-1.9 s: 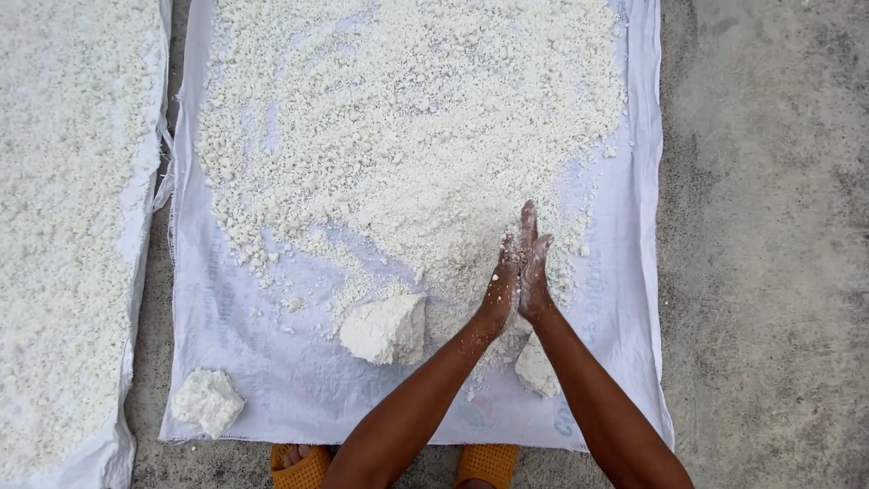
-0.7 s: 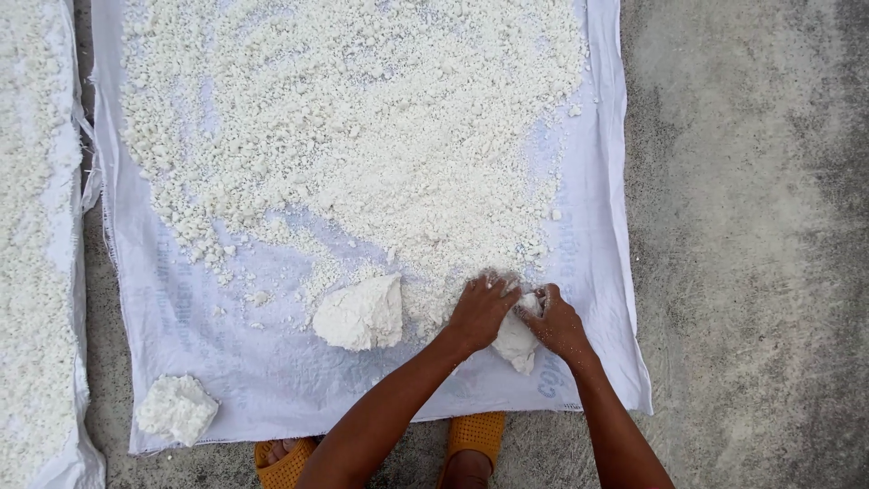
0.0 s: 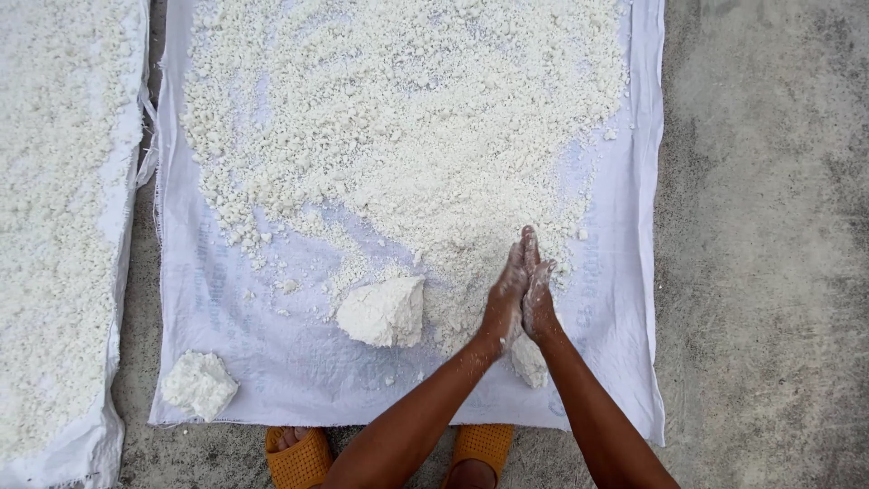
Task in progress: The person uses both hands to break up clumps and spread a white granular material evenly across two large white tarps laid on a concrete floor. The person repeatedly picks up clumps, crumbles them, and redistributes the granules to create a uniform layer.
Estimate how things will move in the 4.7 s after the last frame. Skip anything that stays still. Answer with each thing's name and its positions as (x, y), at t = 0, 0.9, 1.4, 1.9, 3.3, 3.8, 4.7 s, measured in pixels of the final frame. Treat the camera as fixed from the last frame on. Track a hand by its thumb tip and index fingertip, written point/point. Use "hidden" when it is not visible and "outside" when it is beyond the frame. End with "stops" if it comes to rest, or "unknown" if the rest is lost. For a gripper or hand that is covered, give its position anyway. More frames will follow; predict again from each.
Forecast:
small white starch clump: (528, 360) (528, 360) (528, 360) (528, 360) (531, 332) (528, 337) (523, 345)
left hand: (527, 266)/(517, 243) (461, 280)/(472, 245) (456, 243)/(439, 239) (436, 246)/(442, 228) (508, 318)/(518, 287) (513, 221)/(505, 224) (497, 224)/(483, 209)
right hand: (513, 270)/(526, 245) (466, 271)/(468, 229) (512, 266)/(522, 261) (484, 292)/(481, 267) (555, 295)/(546, 292) (501, 257)/(501, 232) (515, 241)/(521, 214)

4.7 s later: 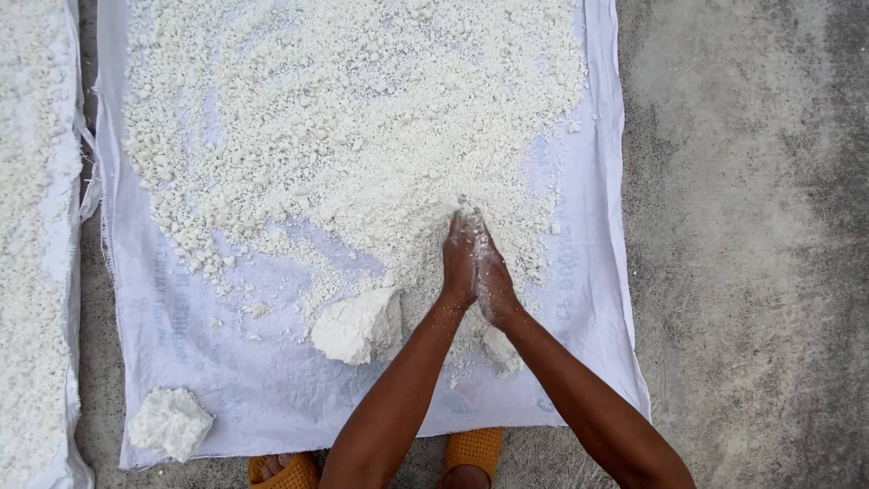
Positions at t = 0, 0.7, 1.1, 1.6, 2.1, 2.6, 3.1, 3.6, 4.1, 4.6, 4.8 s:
small white starch clump: (500, 348) (500, 348) (500, 348) (511, 330) (502, 304) (509, 291) hidden hidden hidden hidden hidden
left hand: (471, 225)/(457, 210) (460, 207)/(481, 203) (480, 215)/(479, 227) (513, 352)/(515, 314) (483, 282)/(481, 280) (514, 253)/(493, 243) (513, 262)/(505, 245) (486, 239)/(476, 216) (491, 252)/(482, 233) (469, 195)/(475, 191) (474, 213)/(486, 209)
right hand: (490, 240)/(495, 212) (489, 234)/(501, 205) (511, 233)/(516, 201) (526, 307)/(521, 299) (530, 293)/(523, 286) (517, 294)/(511, 255) (508, 239)/(515, 206) (497, 245)/(490, 224) (517, 214)/(498, 208) (493, 226)/(471, 221) (479, 224)/(476, 200)

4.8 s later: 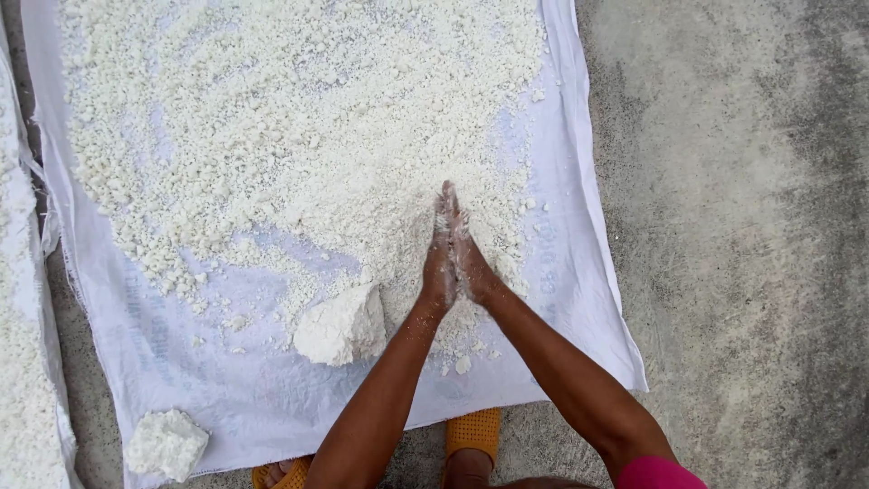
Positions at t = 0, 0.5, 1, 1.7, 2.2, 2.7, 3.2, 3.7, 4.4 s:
left hand: (438, 194)/(454, 188) (386, 214)/(426, 195) (432, 242)/(403, 235) (497, 290)/(517, 261) (515, 316)/(508, 292) (465, 292)/(466, 266) (502, 262)/(499, 227) (471, 206)/(454, 176) (436, 221)/(474, 212)
right hand: (441, 205)/(440, 180) (418, 250)/(444, 200) (434, 306)/(433, 281) (543, 289)/(541, 266) (523, 286)/(513, 275) (506, 267)/(494, 275) (521, 237)/(506, 221) (513, 211)/(480, 202) (469, 203)/(473, 173)

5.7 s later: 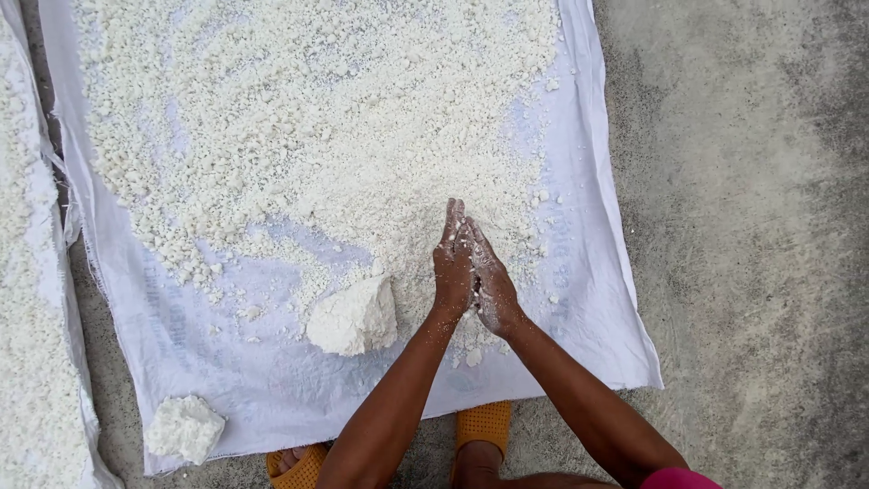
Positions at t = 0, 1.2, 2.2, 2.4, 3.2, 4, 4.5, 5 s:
large white starch clump: (352, 316) (352, 316) (359, 320) (357, 309) (295, 314) stops
left hand: (471, 220)/(452, 202) (409, 200)/(442, 181) (347, 351)/(347, 301) (357, 331)/(337, 291) (398, 242)/(410, 239) (430, 228)/(424, 203) (428, 251)/(416, 217) (428, 249)/(422, 227)
right hand: (475, 247)/(468, 225) (472, 255)/(467, 213) (386, 331)/(364, 297) (393, 329)/(379, 283) (422, 308)/(431, 257) (427, 254)/(443, 223) (419, 206)/(420, 207) (420, 220)/(399, 220)

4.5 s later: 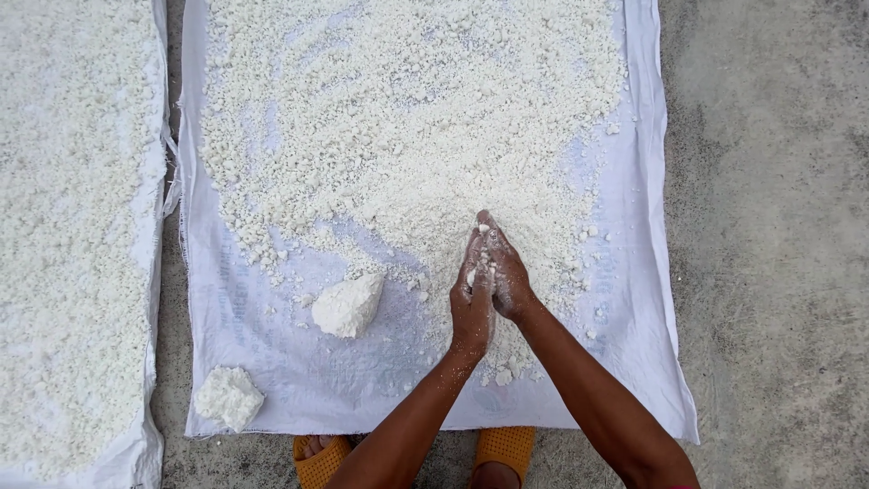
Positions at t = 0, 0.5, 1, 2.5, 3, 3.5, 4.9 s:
left hand: (483, 264)/(474, 232) (483, 262)/(477, 242) (471, 250)/(463, 234) (491, 300)/(494, 284) (477, 282)/(463, 285) (476, 256)/(455, 239) (424, 233)/(424, 203)
right hand: (480, 221)/(476, 224) (475, 236)/(453, 235) (489, 216)/(467, 223) (492, 316)/(501, 290) (479, 288)/(482, 247) (511, 247)/(501, 224) (482, 242)/(444, 232)

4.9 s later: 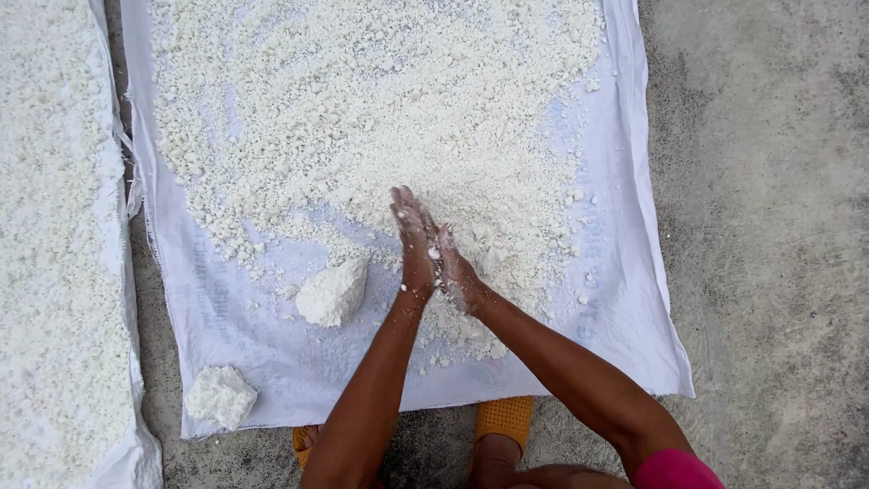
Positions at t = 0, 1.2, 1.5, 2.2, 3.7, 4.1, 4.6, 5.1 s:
left hand: (397, 213)/(396, 182) (472, 263)/(476, 245) (444, 251)/(456, 247) (400, 202)/(450, 196) (415, 286)/(406, 281) (423, 304)/(422, 295) (435, 294)/(432, 277) (439, 249)/(428, 219)
right hand: (461, 218)/(422, 211) (490, 233)/(481, 212) (453, 229)/(450, 199) (439, 219)/(450, 183) (461, 334)/(447, 304) (529, 278)/(533, 251) (520, 281)/(534, 247) (549, 250)/(563, 214)

